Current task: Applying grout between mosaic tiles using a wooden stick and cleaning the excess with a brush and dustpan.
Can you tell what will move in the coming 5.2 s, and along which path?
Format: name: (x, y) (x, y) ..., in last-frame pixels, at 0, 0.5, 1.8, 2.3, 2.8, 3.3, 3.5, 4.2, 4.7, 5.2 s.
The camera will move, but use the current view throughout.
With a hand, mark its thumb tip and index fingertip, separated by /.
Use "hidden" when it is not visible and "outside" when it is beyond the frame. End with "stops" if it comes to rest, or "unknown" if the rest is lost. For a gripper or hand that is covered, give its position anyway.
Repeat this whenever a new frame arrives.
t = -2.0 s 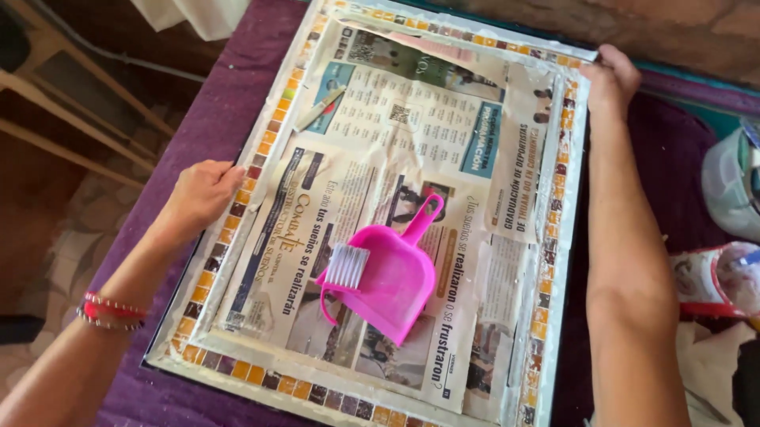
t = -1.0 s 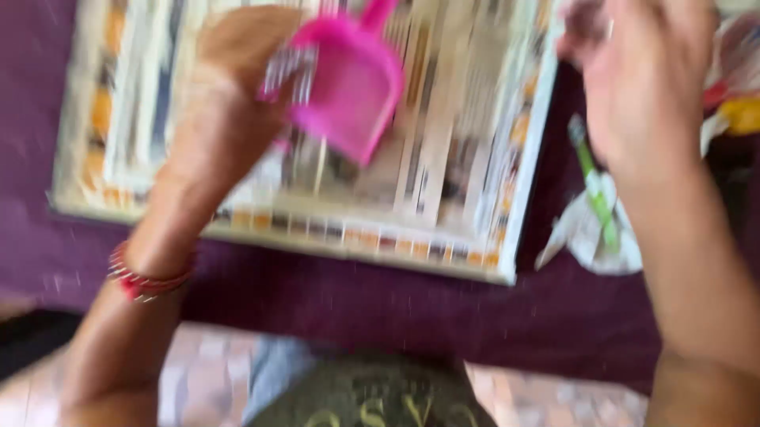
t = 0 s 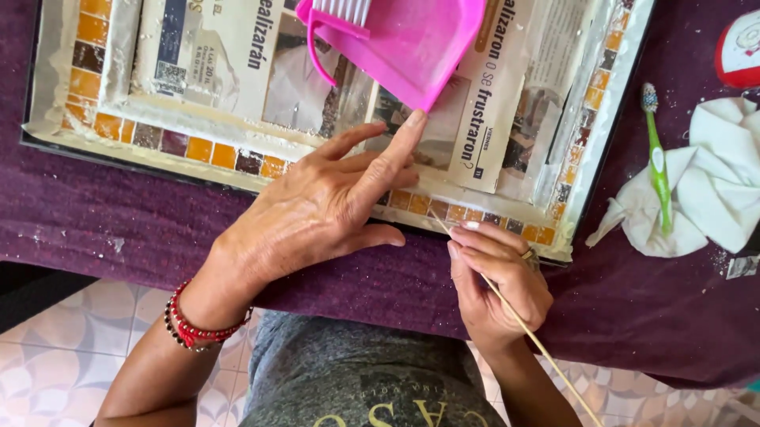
thin wooden stick: (517, 318) (540, 313) (586, 327) (611, 335) (621, 345) (597, 338) (615, 343) (601, 343) (565, 345) (534, 345)
left hand: (411, 240)/(422, 125) (414, 241)/(422, 126) (452, 256)/(495, 140) (455, 253)/(496, 143) (456, 252)/(495, 141) (455, 252)/(495, 142) (455, 252)/(497, 141) (456, 252)/(496, 142) (454, 253)/(495, 145) (458, 254)/(501, 147)
right hand: (449, 245)/(461, 256) (476, 244)/(490, 255) (516, 247)/(533, 267) (546, 256)/(562, 279) (563, 266)/(577, 286) (534, 254)/(548, 272) (557, 260)/(572, 280) (544, 259)/(556, 276) (507, 262)/(516, 277) (493, 270)/(503, 285)

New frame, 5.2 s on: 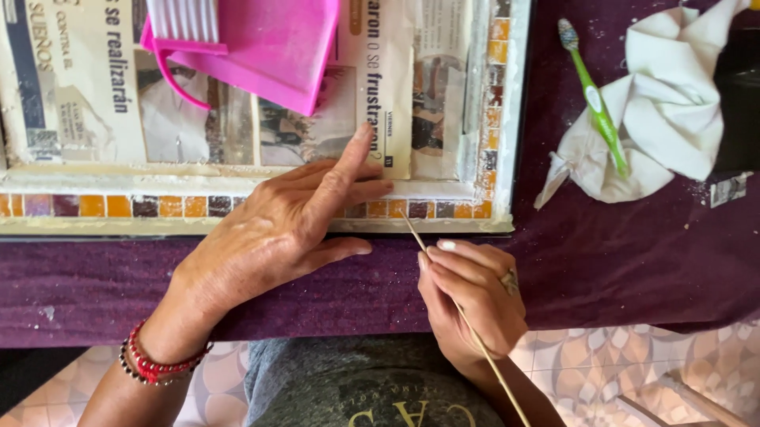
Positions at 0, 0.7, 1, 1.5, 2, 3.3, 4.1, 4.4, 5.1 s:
thin wooden stick: (470, 329) (469, 331) (516, 339) (496, 319) (498, 332) (495, 317) (500, 316) (550, 333) (490, 332)
left hand: (374, 249)/(366, 133) (376, 250)/(371, 133) (375, 250)/(371, 134) (372, 249)/(370, 134) (378, 251)/(369, 132) (371, 253)/(350, 126) (370, 251)/(352, 127) stops
right hand: (420, 257)/(430, 271) (427, 252)/(438, 266) (469, 251)/(479, 266) (455, 242)/(465, 259) (427, 237)/(440, 254) (406, 229)/(418, 242) (439, 235)/(449, 248) (486, 241)/(499, 260) (433, 251)/(446, 263)

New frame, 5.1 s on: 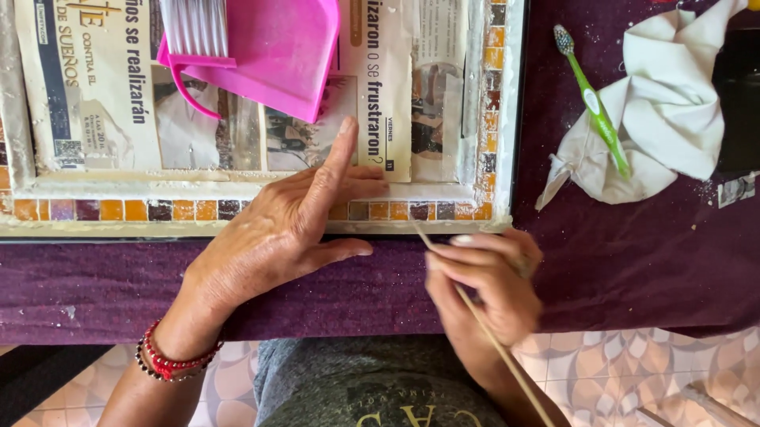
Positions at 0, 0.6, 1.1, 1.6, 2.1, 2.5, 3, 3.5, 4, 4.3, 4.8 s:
thin wooden stick: (488, 331) (496, 323) (616, 291) (597, 249) (645, 274) (600, 287) (627, 156) (653, 240) (623, 253) (655, 234) (636, 253)
left hand: (373, 251)/(353, 128) (372, 250)/(359, 130) (420, 260)/(421, 137) (455, 260)/(474, 159) (447, 255)/(477, 162) (446, 255)/(475, 162) (443, 256)/(476, 164) stops
right hand: (433, 252)/(444, 263) (444, 244)/(455, 259) (533, 207)/(551, 218) (511, 154)/(522, 163) (532, 172)/(546, 184) (506, 192)/(523, 203) (525, 96)/(540, 105) (532, 161)/(546, 171) (515, 175)/(530, 184) (535, 160)/(546, 172) (529, 191)/(543, 199)

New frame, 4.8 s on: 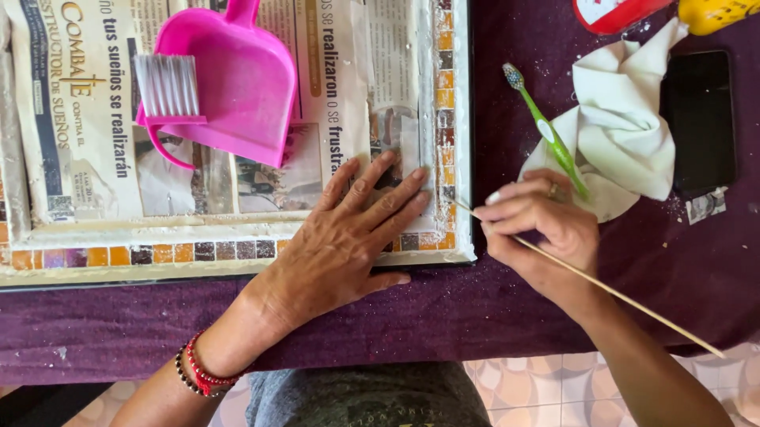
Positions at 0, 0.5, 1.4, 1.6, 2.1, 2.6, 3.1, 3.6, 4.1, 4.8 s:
thin wooden stick: (585, 276) (593, 247) (591, 208) (598, 207) (604, 205) (603, 213) stops
right hand: (484, 219)/(497, 226) (482, 194)/(491, 204) (479, 167)/(494, 177) (483, 173)/(496, 180) (483, 167)/(505, 178) (489, 169)/(510, 185) (487, 167)/(507, 180) (485, 168)/(506, 183) (480, 171)/(501, 181) (480, 165)/(497, 176)

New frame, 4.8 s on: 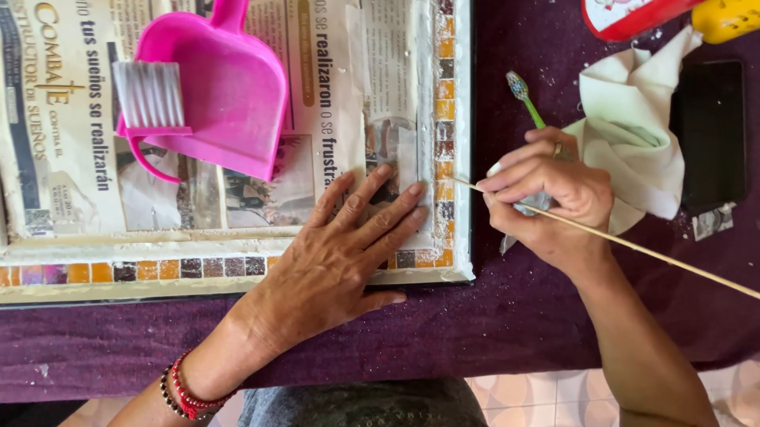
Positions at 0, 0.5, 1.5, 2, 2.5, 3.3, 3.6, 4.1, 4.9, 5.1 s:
left hand: (405, 303)/(427, 211) (406, 304)/(427, 211) (407, 305)/(428, 211) (404, 305)/(427, 212) (407, 303)/(427, 212) (406, 305)/(427, 212) (407, 304)/(427, 212) (408, 304)/(428, 212) (408, 302)/(436, 223) (409, 300)/(438, 228)
right hand: (482, 181)/(500, 194) (484, 185)/(501, 200) (472, 187)/(494, 201) (473, 186)/(497, 203) (478, 187)/(499, 202) (485, 186)/(502, 199) (485, 186)/(510, 201) (480, 206)/(499, 210) (481, 221)/(503, 226) (483, 225)/(509, 233)

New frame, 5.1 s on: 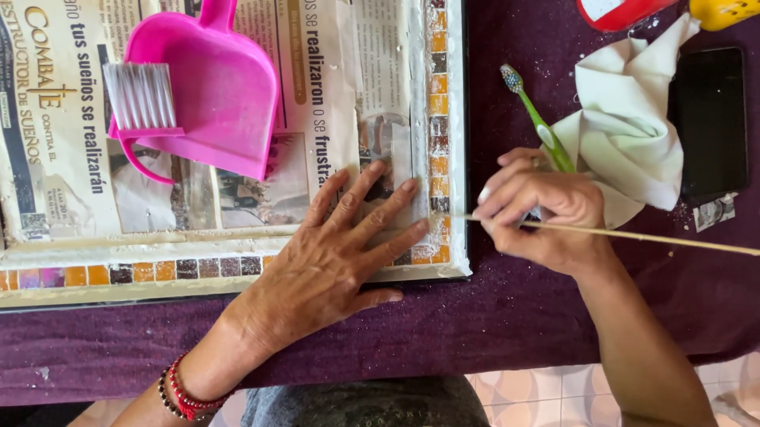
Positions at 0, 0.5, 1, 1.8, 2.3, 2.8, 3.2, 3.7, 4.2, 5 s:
thin wooden stick: (608, 232) (609, 235) (610, 241) (612, 239) (611, 235) (613, 237) (608, 247) (626, 214) (488, 183) (488, 183)
small pink hand brush with white bristles: (145, 121) (145, 121) (145, 121) (145, 121) (145, 121) (145, 121) (145, 121) (145, 121) (145, 121) (147, 148)
left hand: (404, 297)/(431, 223) (404, 297)/(432, 223) (404, 297)/(430, 222) (403, 299)/(430, 223) (406, 296)/(431, 221) (403, 297)/(431, 222) (406, 296)/(432, 222) (409, 313)/(423, 213) (80, 50)/outside (233, 21)/(208, 17)
right hand: (477, 219)/(502, 227) (480, 213)/(503, 223) (474, 217)/(495, 226) (469, 216)/(490, 229) (481, 217)/(506, 228) (487, 211)/(509, 224) (487, 215)/(506, 227) (522, 190)/(558, 161) (481, 203)/(495, 157) (174, 162)/(132, 138)

